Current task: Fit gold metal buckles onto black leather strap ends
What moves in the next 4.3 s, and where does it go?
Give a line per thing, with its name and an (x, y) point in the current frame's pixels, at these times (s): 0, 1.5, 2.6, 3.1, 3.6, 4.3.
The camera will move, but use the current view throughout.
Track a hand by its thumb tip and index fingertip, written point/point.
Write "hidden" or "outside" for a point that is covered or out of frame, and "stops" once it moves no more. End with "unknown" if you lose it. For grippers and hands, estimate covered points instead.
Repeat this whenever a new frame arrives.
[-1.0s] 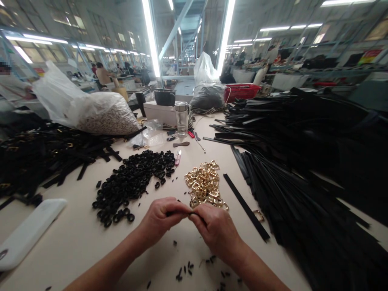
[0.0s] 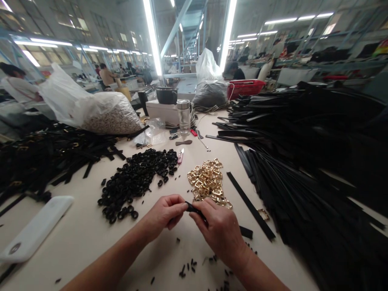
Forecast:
black leather strap: (199, 213) (203, 213) (200, 219) (201, 216) (203, 209) (227, 192)
left hand: (189, 204)/(183, 213) (185, 202)/(182, 185) (193, 220)/(192, 210) (188, 212)/(185, 212) (188, 205)/(182, 210) (176, 187)/(178, 188)
right hand: (193, 211)/(192, 210) (194, 209)/(195, 215) (191, 220)/(193, 191) (197, 216)/(198, 219) (202, 205)/(203, 213) (222, 187)/(220, 191)

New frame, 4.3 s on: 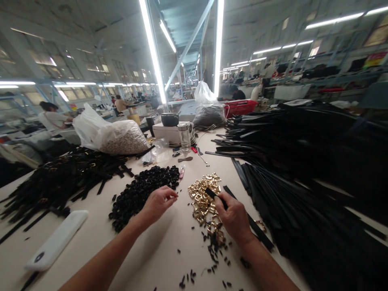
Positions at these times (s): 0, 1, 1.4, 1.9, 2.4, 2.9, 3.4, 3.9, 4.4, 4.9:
black leather strap: (222, 203) (217, 207) (213, 209) (211, 213) (209, 216) (210, 215) (197, 217) (209, 229) (203, 219) (201, 218)
left hand: (176, 199)/(179, 200) (191, 202)/(189, 202) (188, 204)/(185, 205) (187, 202)/(185, 198) (188, 203)/(188, 199) (188, 203)/(184, 201) (189, 204)/(187, 202) (186, 207)/(185, 208) (190, 207)/(190, 204) (189, 211)/(190, 205)
right hand: (217, 197)/(216, 202) (212, 202)/(211, 208) (209, 205)/(210, 213) (205, 209)/(205, 215) (203, 213)/(204, 219) (205, 210)/(206, 218) (198, 215)/(200, 226) stops

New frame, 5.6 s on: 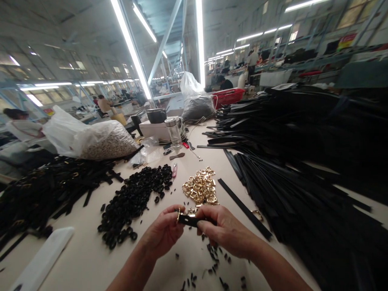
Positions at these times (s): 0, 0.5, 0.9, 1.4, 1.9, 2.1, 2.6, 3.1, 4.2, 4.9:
black leather strap: (196, 221) (202, 220) (201, 221) (203, 221) (203, 217) (202, 218) (201, 218) (199, 214) (194, 204) (199, 191)
gold metal buckle: (179, 216) (190, 219) (190, 219) (193, 220) (188, 213) (191, 214) (192, 213) (196, 214) (189, 212) (200, 213)
left hand: (180, 215)/(181, 209) (188, 220)/(187, 211) (189, 222)/(182, 218) (194, 228)/(189, 223) (186, 216)/(181, 215) (190, 217)/(186, 217) (189, 214)/(186, 216) (187, 217)/(190, 215) (189, 214)/(189, 215) (199, 220)/(200, 221)
right hand: (201, 225)/(197, 231) (195, 223)/(194, 230) (190, 225)/(193, 232) (194, 226)/(200, 233) (197, 220)/(198, 227) (195, 220)/(193, 227) (193, 218)/(194, 224) (195, 214)/(202, 223) (189, 222)/(194, 222) (196, 205)/(192, 208)

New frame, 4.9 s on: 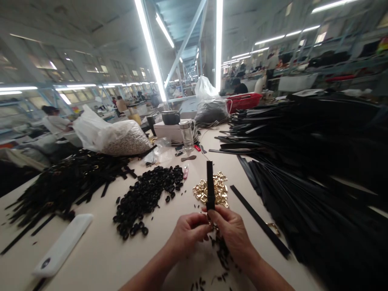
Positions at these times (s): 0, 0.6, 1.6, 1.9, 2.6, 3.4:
black leather strap: (211, 196) (202, 199) (198, 202) (196, 207) (200, 208) (197, 216)
gold metal buckle: (211, 218) (209, 222) (203, 218) (202, 222) (205, 220) (202, 215)
small black keeper loop: hidden (169, 196) (197, 212) (197, 218) (201, 216) (196, 215)
left hand: (211, 225)/(211, 226) (168, 200)/(171, 199) (197, 212)/(196, 209) (197, 216)/(195, 218) (202, 220)/(200, 219) (194, 208)/(195, 215)
right hand: (208, 209)/(203, 211) (206, 213)/(207, 223) (204, 218)/(203, 227) (202, 224)/(203, 233) (202, 225)/(197, 224) (201, 222)/(201, 231)

